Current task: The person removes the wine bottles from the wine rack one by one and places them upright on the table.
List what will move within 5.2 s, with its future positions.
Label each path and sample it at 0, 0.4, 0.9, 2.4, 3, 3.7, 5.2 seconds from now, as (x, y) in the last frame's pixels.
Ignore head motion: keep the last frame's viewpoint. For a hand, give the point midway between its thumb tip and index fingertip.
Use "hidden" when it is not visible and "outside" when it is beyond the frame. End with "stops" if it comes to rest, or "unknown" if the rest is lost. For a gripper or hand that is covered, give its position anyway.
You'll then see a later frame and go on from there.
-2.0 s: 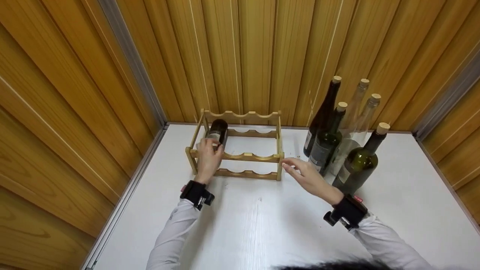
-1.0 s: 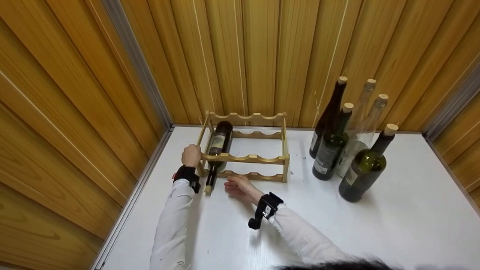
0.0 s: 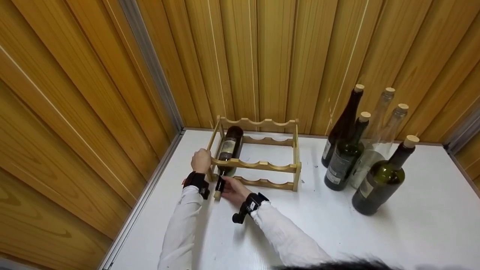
dark green wine bottle with cream label: (229, 153) (230, 155) (233, 152) (228, 169) (227, 177) (231, 188) (260, 196)
right hand: (224, 181) (222, 180) (227, 179) (226, 201) (228, 213) (242, 225) (298, 219)

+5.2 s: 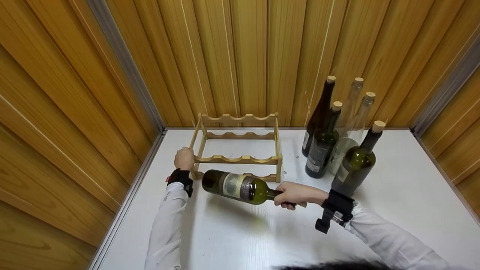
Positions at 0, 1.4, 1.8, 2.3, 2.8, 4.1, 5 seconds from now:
dark green wine bottle with cream label: (243, 188) (270, 184) (271, 184) (271, 185) (270, 187) (276, 165) (290, 173)
left hand: (193, 154) (227, 149) (271, 183) (275, 191) (273, 193) (281, 172) (296, 177)
right hand: (282, 207) (310, 197) (313, 195) (314, 196) (310, 197) (306, 126) (288, 130)

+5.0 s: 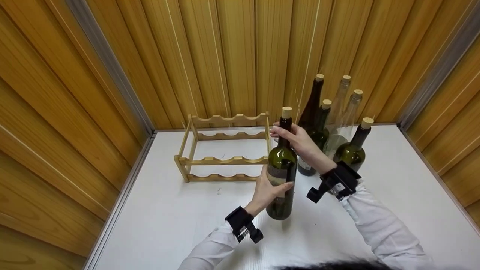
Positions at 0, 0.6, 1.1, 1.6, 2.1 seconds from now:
dark green wine bottle with cream label: (282, 173) (284, 174) (306, 168) (318, 165) (320, 166)
right hand: (279, 130) (285, 137) (306, 140) (321, 139) (322, 139)

